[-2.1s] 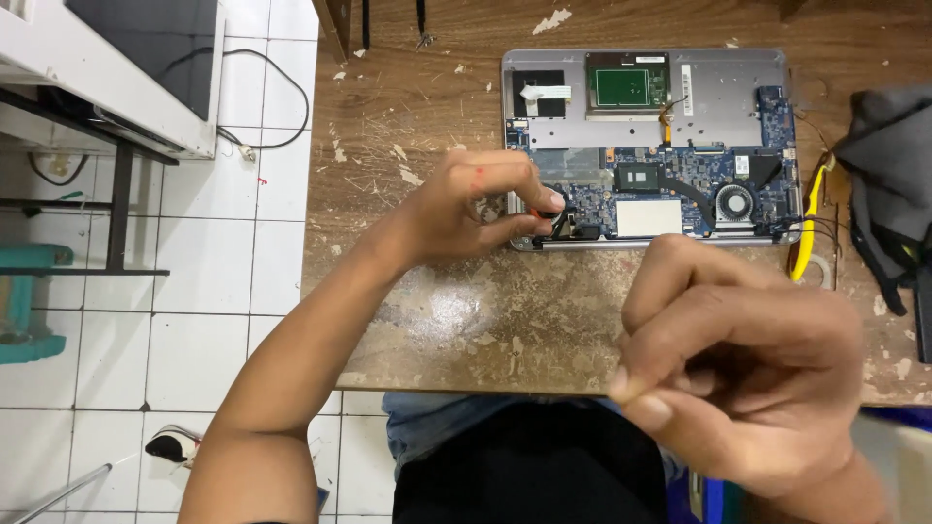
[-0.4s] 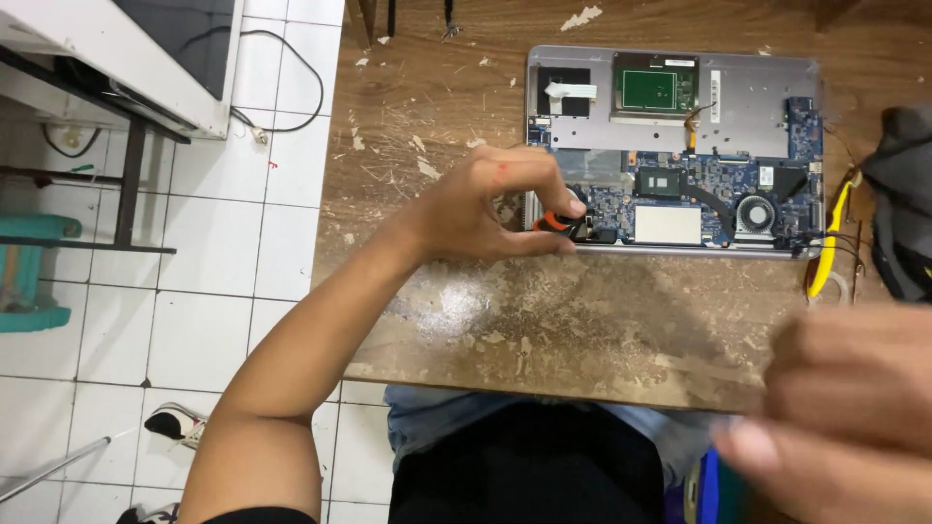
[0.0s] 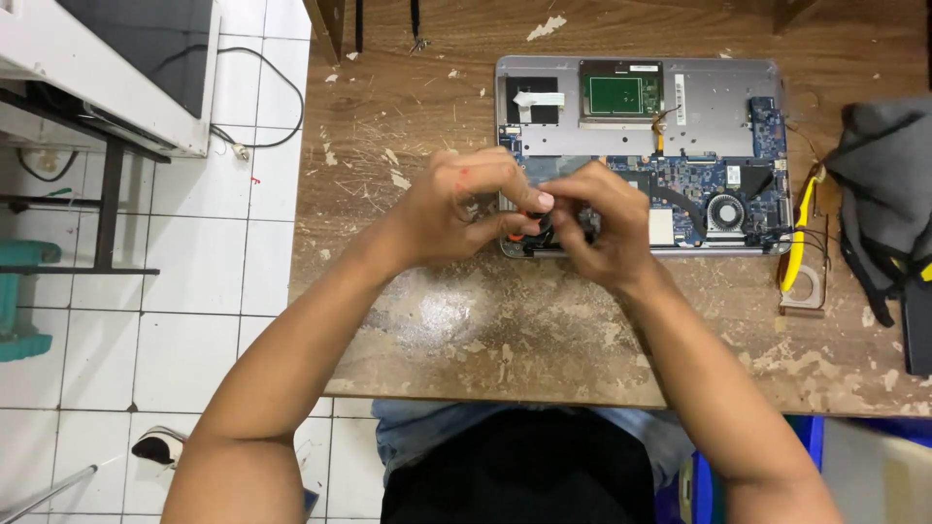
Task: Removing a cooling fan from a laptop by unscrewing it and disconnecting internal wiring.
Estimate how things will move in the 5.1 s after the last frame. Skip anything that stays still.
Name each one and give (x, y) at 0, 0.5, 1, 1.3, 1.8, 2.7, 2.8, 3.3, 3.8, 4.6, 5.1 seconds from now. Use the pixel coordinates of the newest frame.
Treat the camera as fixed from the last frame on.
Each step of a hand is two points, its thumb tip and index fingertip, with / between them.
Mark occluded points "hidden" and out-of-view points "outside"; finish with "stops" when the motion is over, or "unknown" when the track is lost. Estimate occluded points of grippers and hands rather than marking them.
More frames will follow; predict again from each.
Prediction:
orange and black screwdriver: (527, 227) (535, 223) (553, 225) hidden hidden (548, 217) (546, 216) (545, 218) (542, 220) stops
left hand: (543, 230)/(536, 219) (550, 228)/(545, 217) (561, 229)/(550, 225) (557, 226)/(545, 223) (555, 213)/(538, 214) (562, 223)/(553, 211) (565, 226)/(556, 211) (562, 234)/(564, 212) (566, 233)/(561, 207) (560, 239)/(563, 212) (560, 238)/(551, 212)
right hand: (547, 207)/(542, 190) (523, 228)/(515, 214) (524, 217)/(537, 222) (523, 211)/(531, 222) (517, 228)/(517, 226) (514, 236)/(527, 214) (515, 236)/(525, 210) (526, 236)/(518, 230) (526, 232)/(518, 227) (522, 240)/(512, 233) (522, 243)/(518, 227)

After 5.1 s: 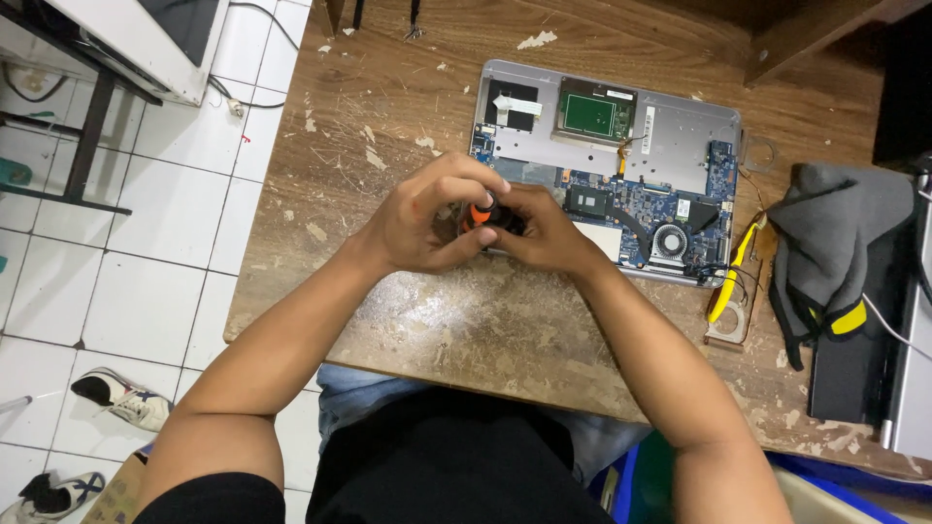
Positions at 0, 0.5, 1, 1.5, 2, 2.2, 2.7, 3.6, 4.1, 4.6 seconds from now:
left hand: (497, 233)/(495, 208) (499, 230)/(498, 205) (501, 227)/(501, 203) (485, 235)/(496, 212) (480, 224)/(495, 210) (479, 223)/(496, 210) (480, 223)/(494, 211) (492, 226)/(501, 208) stops

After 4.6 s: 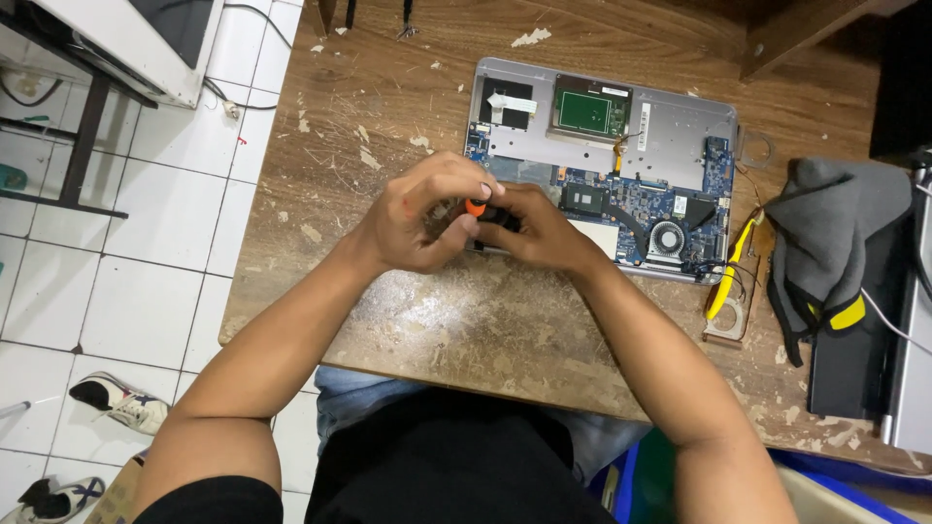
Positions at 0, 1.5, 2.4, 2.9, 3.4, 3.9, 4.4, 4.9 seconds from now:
orange and black screwdriver: (476, 205) (477, 200) (477, 202) (480, 202) (477, 228) (476, 203) stops
left hand: (486, 222)/(498, 198) (485, 218)/(494, 195) (487, 217)/(484, 196) (495, 217)/(490, 195) (490, 241)/(486, 221) (492, 216)/(487, 193) (490, 213)/(484, 193) (472, 217)/(485, 196)
right hand: (466, 228)/(459, 219) (474, 225)/(460, 224) (688, 200)/(679, 184) unknown

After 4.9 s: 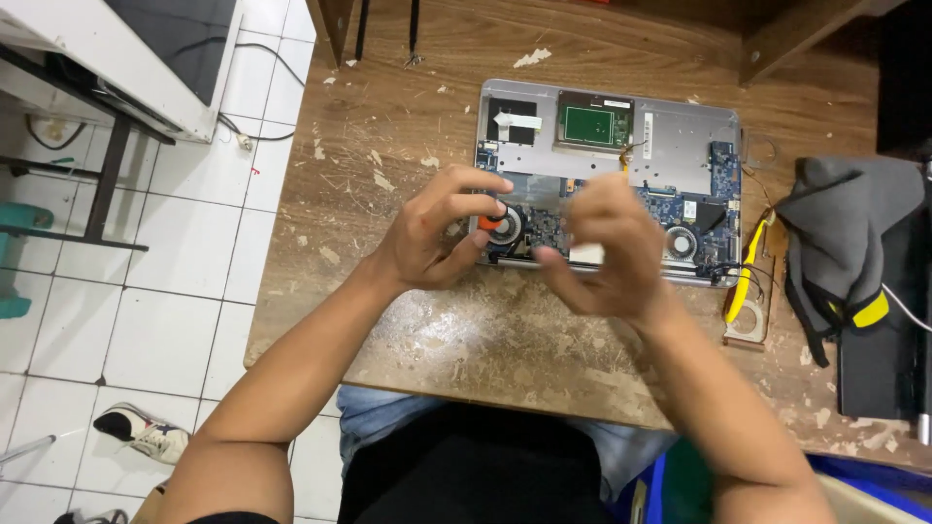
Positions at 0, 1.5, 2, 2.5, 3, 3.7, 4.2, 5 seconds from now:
right hand: (552, 259)/(579, 255) (474, 256)/(468, 234) (473, 254)/(482, 211) (494, 231)/(497, 224) (520, 204)/(500, 228) (482, 237)/(479, 224) (480, 241)/(487, 221) (488, 241)/(474, 226)

